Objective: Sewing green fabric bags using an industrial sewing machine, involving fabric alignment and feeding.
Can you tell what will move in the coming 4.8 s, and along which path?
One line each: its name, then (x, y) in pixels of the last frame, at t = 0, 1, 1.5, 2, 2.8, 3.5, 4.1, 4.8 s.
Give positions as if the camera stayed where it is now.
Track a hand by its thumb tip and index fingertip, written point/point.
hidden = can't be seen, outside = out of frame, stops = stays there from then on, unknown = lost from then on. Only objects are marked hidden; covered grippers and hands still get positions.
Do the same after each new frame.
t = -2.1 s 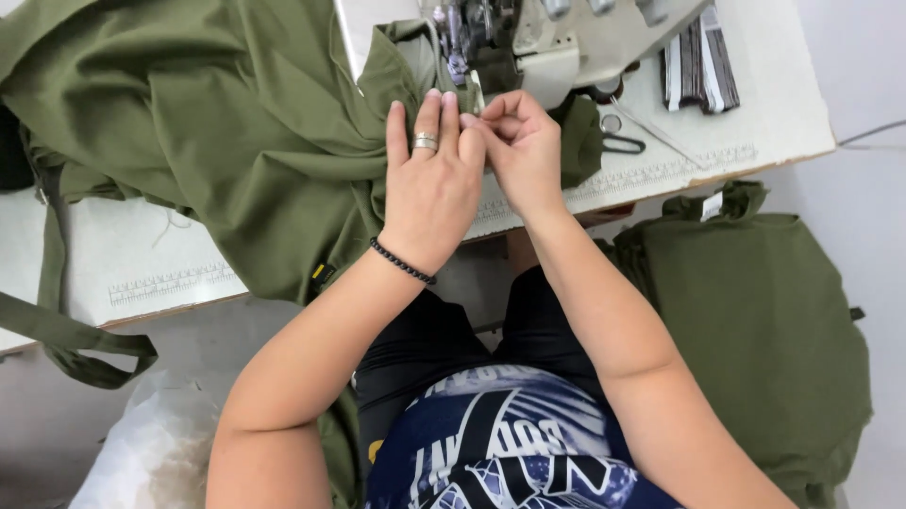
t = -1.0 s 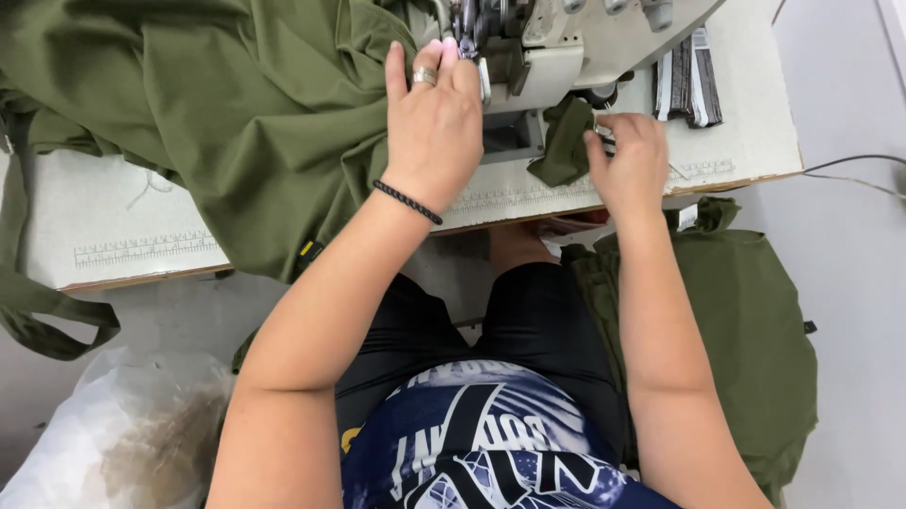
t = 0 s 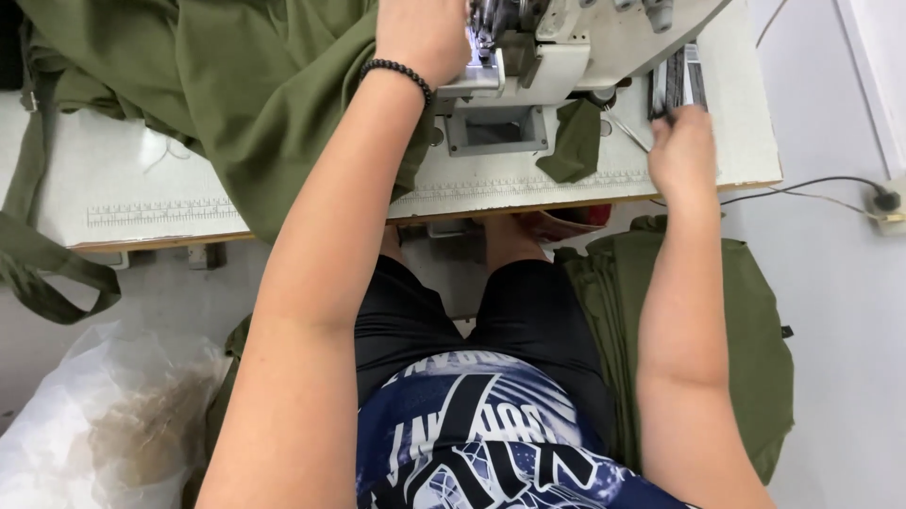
olive green garment: (269, 92) (298, 77) (303, 72) (318, 71) (297, 85) (292, 104) (294, 106) (373, 133)
black thread snips: (593, 146) (570, 139) (589, 154) stops
left hand: (435, 44)/(453, 29) (427, 139)/(432, 134) (410, 104)/(426, 91) (394, 118)/(400, 136) (436, 176)/(436, 167) (403, 170)/(416, 196) (406, 167)/(413, 188) (388, 62)/(395, 58)
right hand: (663, 120)/(672, 115) (561, 132)/(577, 123) (456, 129)/(469, 134) (471, 143)/(458, 144) (432, 198)/(459, 169) (447, 205)/(482, 186) (432, 203)/(470, 177) (394, 225)/(467, 165)

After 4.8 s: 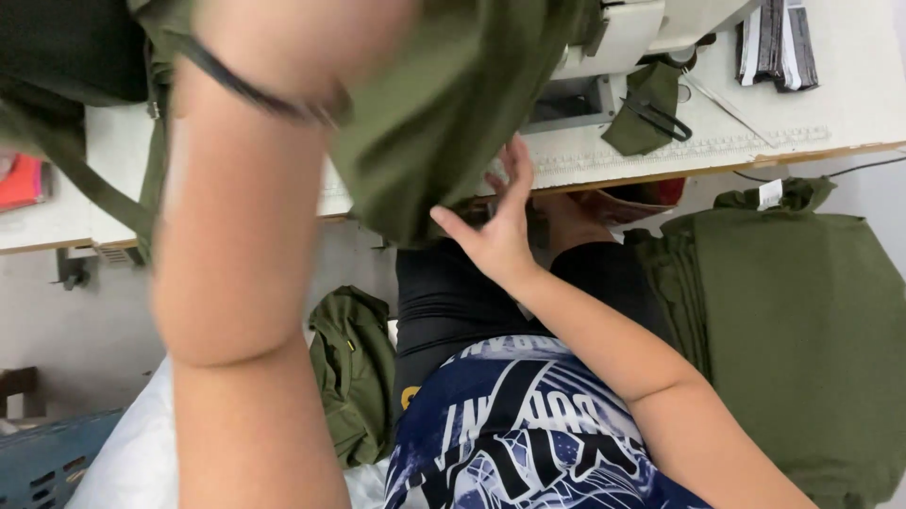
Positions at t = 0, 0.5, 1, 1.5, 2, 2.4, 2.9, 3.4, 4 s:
olive green garment: (425, 113) (317, 115) (417, 146) (528, 72) (464, 6) (414, 19) (404, 7) (385, 32) (442, 31)
black thread snips: (658, 117) (658, 117) (658, 117) (658, 117) (658, 117) (658, 117) (658, 117) (658, 117) (681, 119)
right hand: (447, 205)/(522, 140) (548, 212)/(535, 195) (531, 168)/(556, 166) (528, 71)/(586, 54) (520, 101)/(570, 72) (538, 141)/(533, 50) (547, 126)/(537, 95) (701, 88)/(711, 76) (693, 111)/(684, 107)

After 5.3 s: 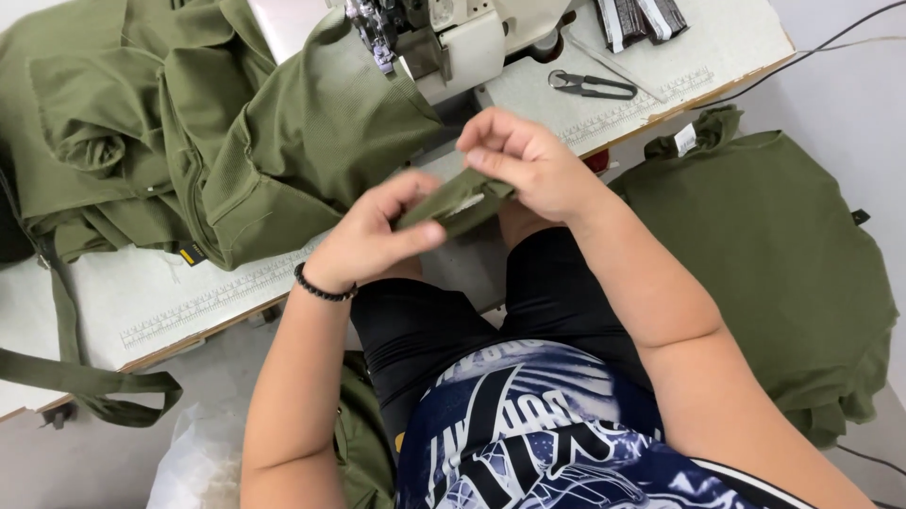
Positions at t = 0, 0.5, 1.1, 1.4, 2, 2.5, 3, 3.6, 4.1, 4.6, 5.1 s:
olive green garment: (234, 141) (234, 141) (234, 141) (234, 141) (234, 141) (234, 141) (241, 76) (255, 96) (234, 95) (222, 108) (221, 108)
small green ribbed cuff: (453, 205) (440, 222) (439, 249) (437, 228) (438, 223) (403, 136) (404, 168) (418, 202) (410, 221) (409, 227) (413, 230)
left hand: (444, 218)/(446, 196) (431, 226)/(440, 197) (434, 230)/(437, 228) (436, 219)/(436, 217) (410, 227)/(419, 238) (397, 131)/(399, 127) (406, 158)/(406, 144) (399, 177)/(404, 183) (387, 203)/(397, 214) (389, 203)/(394, 209) (390, 214)/(399, 218)
right hand: (473, 157)/(461, 147) (456, 211)/(446, 193) (445, 204)/(454, 169) (514, 158)/(480, 110) (468, 210)/(469, 223) (408, 138)/(431, 143) (404, 133)/(433, 125) (426, 181)/(454, 172) (423, 205)/(450, 216) (432, 205)/(470, 209) (428, 217)/(474, 237)

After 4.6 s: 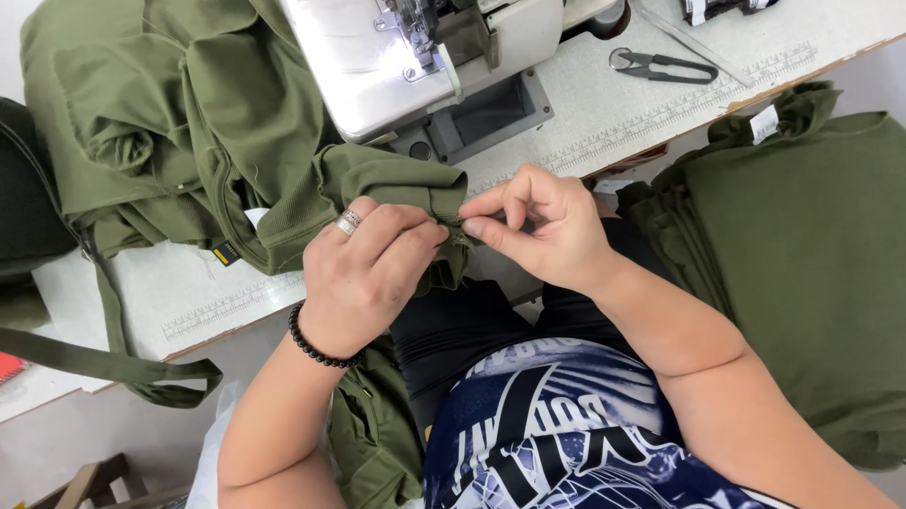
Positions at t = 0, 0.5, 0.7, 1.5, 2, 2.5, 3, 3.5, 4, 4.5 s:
olive green garment: (241, 148) (240, 148) (238, 148) (232, 151) (221, 161) (207, 174) (221, 163) (224, 110) (203, 122) (155, 157)
small green ribbed cuff: (449, 247) (453, 252) (452, 251) (454, 225) (452, 239) (443, 237) (422, 144) (397, 96) (393, 86) (365, 78)
left hand: (428, 228)/(433, 233) (429, 237)/(438, 242) (427, 237)/(436, 241) (467, 242)/(434, 239) (449, 245)/(406, 237) (414, 214)/(389, 246) (405, 124)/(392, 116) (371, 21)/(355, 22) (376, 3)/(346, 16) (333, 131)/(339, 106)
right hand: (474, 223)/(517, 230) (470, 240)/(521, 265) (471, 242)/(521, 270) (481, 234)/(517, 250) (488, 228)/(467, 238) (488, 222)/(468, 229) (470, 143)/(442, 144) (440, 64)/(471, 42) (436, 54)/(460, 59) (440, 93)/(408, 67)

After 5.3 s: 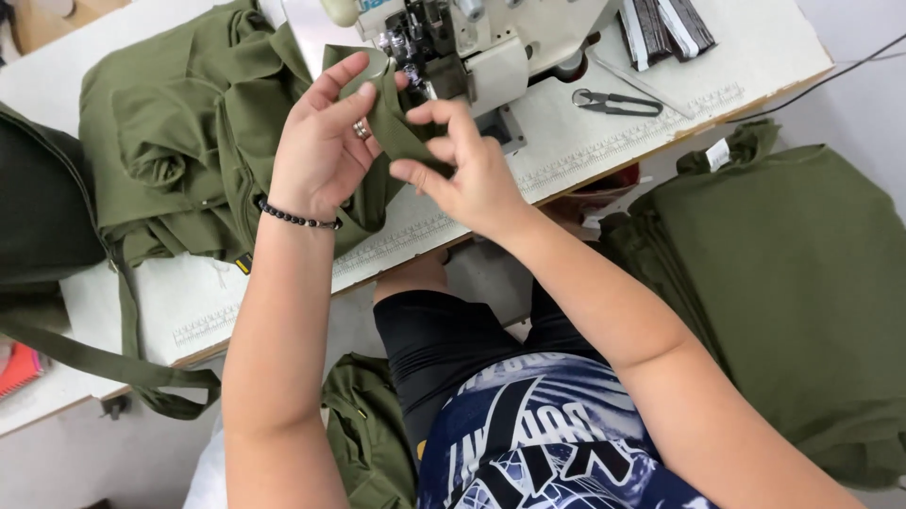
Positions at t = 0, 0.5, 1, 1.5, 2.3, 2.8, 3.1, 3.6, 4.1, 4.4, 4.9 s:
olive green garment: (241, 156) (254, 154) (234, 151) (234, 136) (259, 128) (266, 138) (277, 141) (270, 142) (271, 141) (281, 151) (266, 116)
small green ribbed cuff: (385, 113) (402, 124) (410, 90) (395, 149) (433, 152) (441, 152) (430, 154) (428, 167) (426, 176) (433, 176) (414, 166)
left hand: (367, 87)/(365, 62) (400, 114)/(377, 87) (370, 114)/(367, 117) (384, 195)/(360, 183) (419, 168)/(411, 167) (425, 185)/(421, 188) (438, 216)/(427, 209) (402, 172)/(379, 170) (396, 169)/(375, 161) (399, 176)/(385, 156) (382, 176)/(377, 163)
right hand: (396, 170)/(420, 123) (410, 187)/(452, 153) (428, 92)/(450, 90) (411, 202)/(414, 161) (427, 211)/(447, 181) (438, 219)/(464, 208) (439, 234)/(470, 241) (433, 231)/(465, 245) (440, 235)/(479, 261) (451, 242)/(490, 271) (441, 216)/(474, 238)

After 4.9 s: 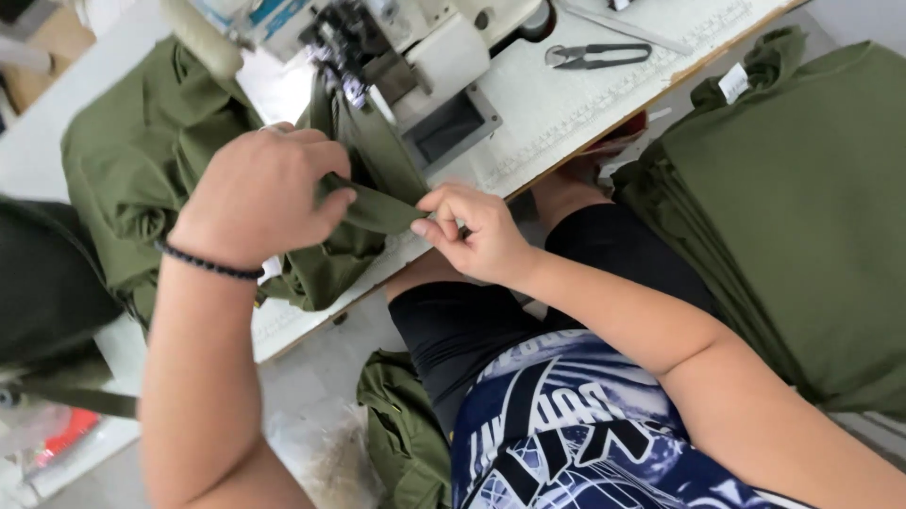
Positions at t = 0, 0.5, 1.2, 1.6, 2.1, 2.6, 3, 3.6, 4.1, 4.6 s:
olive green garment: (205, 163) (261, 235) (259, 242) (194, 175) (197, 182) (197, 185) (198, 173) (265, 231) (195, 188) (244, 220)
small green ribbed cuff: (377, 177) (364, 154) (369, 160) (382, 176) (385, 175) (384, 178) (388, 177) (343, 130) (379, 158) (355, 147)
left hand: (347, 194)/(339, 181) (322, 165)/(328, 168) (323, 171)/(335, 164) (345, 167)/(338, 175) (338, 186)/(333, 176) (339, 187)/(339, 174) (346, 186)/(341, 176) (295, 139)/(279, 157) (394, 202)/(362, 200) (300, 135)/(310, 132)
right hand: (416, 225)/(455, 241) (386, 196)/(379, 178) (385, 206)/(392, 203) (421, 215)/(436, 197) (418, 222)/(442, 230) (420, 227)/(450, 240) (425, 227)/(458, 249) (397, 144)/(415, 160) (417, 199)/(460, 218) (377, 189)/(396, 132)

